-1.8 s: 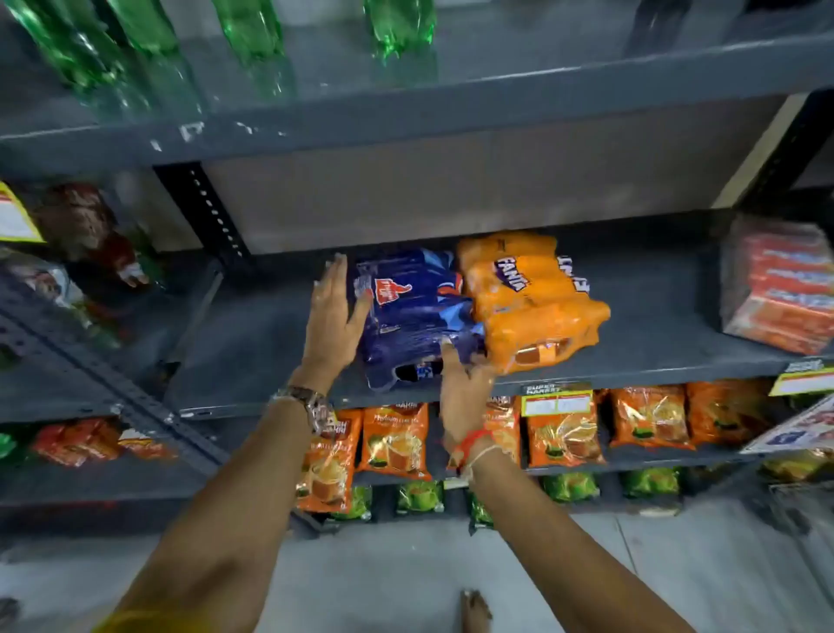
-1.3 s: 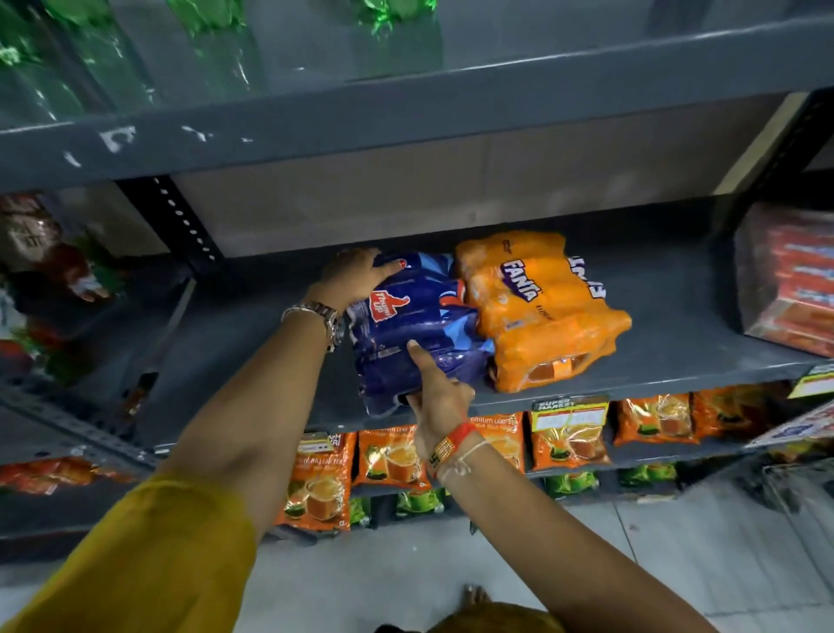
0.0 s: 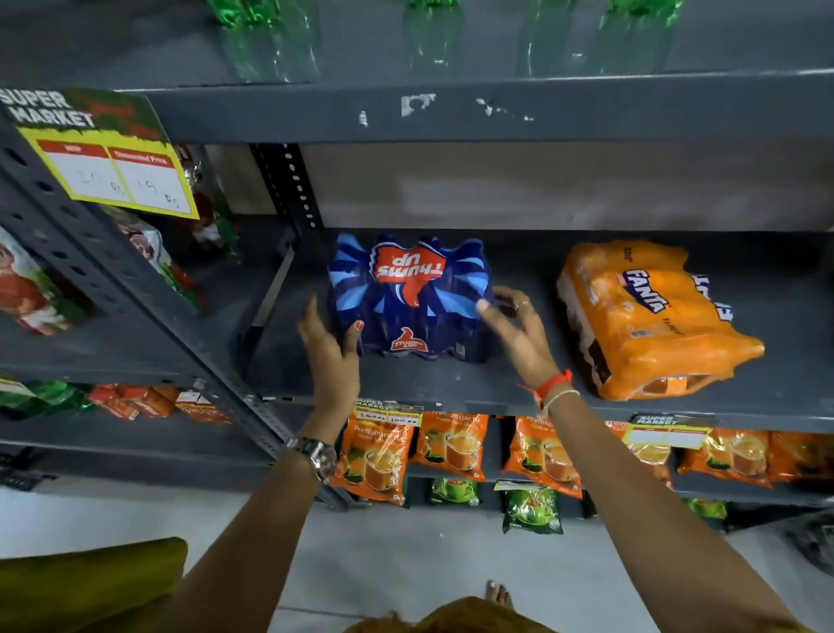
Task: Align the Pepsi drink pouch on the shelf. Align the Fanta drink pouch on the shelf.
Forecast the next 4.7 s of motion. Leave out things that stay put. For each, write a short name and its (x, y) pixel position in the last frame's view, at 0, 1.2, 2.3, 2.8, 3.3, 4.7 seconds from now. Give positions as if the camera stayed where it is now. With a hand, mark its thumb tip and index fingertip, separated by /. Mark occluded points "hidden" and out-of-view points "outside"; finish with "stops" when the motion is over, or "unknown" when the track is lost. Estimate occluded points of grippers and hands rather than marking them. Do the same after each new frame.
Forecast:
blue Thums Up bottle pack: (409, 295) (411, 289) (382, 313) (358, 319) stops
orange Fanta bottle pack: (652, 320) (652, 320) (652, 320) (637, 311) (624, 302) (641, 305)
left hand: (356, 322)/(321, 296) (351, 313)/(354, 319) (299, 313)/(270, 299) (445, 272)/(417, 227) (594, 278)/(576, 279) (685, 309)/(623, 298)
right hand: (472, 307)/(484, 292) (469, 242)/(490, 243) (448, 323)/(463, 324) unknown

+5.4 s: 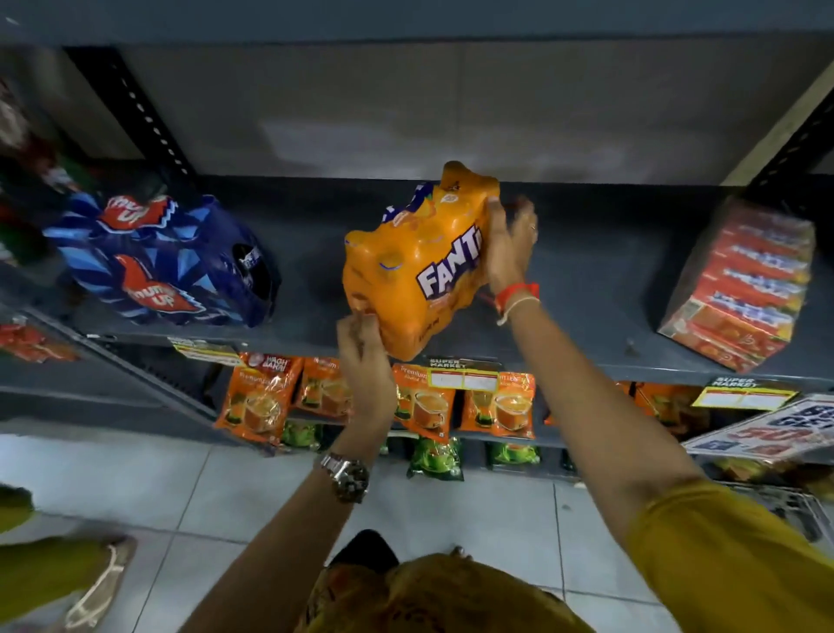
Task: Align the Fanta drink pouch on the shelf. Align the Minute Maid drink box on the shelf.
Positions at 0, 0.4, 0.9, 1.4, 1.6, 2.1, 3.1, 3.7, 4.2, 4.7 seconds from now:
orange Fanta bottle pack: (421, 260) (439, 262) stops
red Maaza juice carton pack: (743, 285) (743, 285) (743, 285) (708, 276) (694, 278) (660, 257) (657, 282) (674, 283) (688, 277) (684, 276)
left hand: (370, 314)/(377, 317) (369, 276)/(362, 273) (368, 268)/(342, 242) (622, 266)/(621, 225) (676, 251)/(663, 221) (682, 200)/(629, 220) (627, 312)/(612, 293) (718, 271)/(704, 263) (712, 259)/(674, 229) (684, 268)/(669, 272)
right hand: (491, 201)/(500, 201) (510, 235)/(515, 245) (589, 284)/(606, 280) (675, 368)/(682, 368) (780, 316)/(773, 346) (821, 255)/(830, 267) outside/(807, 297) unknown

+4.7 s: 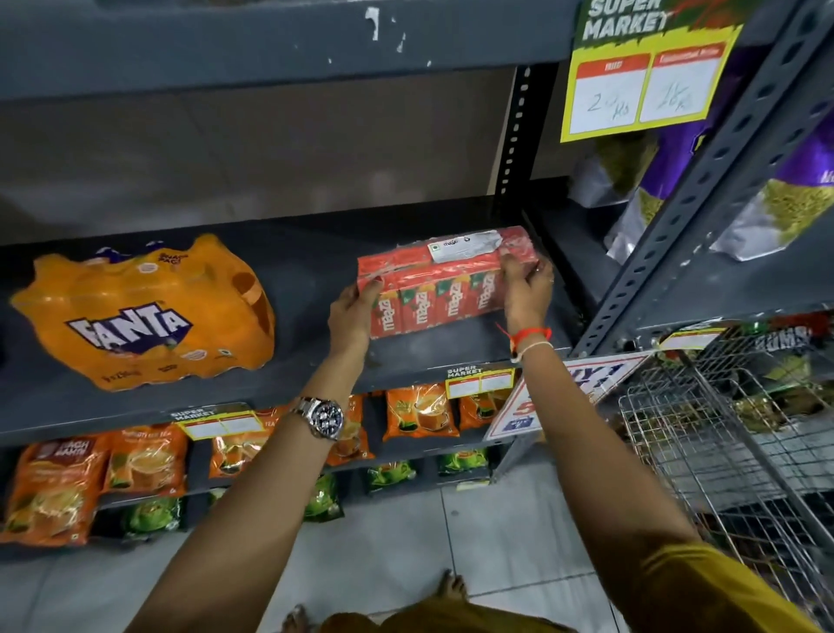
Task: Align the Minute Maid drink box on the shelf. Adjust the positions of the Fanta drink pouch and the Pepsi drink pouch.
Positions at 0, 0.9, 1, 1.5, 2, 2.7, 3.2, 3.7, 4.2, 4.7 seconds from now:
orange Fanta bottle pack: (147, 315) (147, 315) (147, 315) (147, 315) (170, 311) (185, 329) (184, 323) (239, 314) stops
red Maaza juice carton pack: (446, 281) (481, 308) (480, 309) (519, 300) stops
left hand: (380, 280)/(379, 285) (400, 309)/(402, 313) (399, 310)/(402, 312) (280, 366)/(286, 350) (47, 325)/(72, 326) (50, 360)/(74, 355) (43, 353)/(73, 346) outside outside outside
right hand: (503, 256)/(517, 258) (541, 293)/(555, 292) (539, 291)/(558, 292) (475, 355)/(480, 349) (226, 298)/(246, 293) (225, 327)/(245, 313) (223, 324)/(247, 307) (66, 421)/(71, 412) outside outside

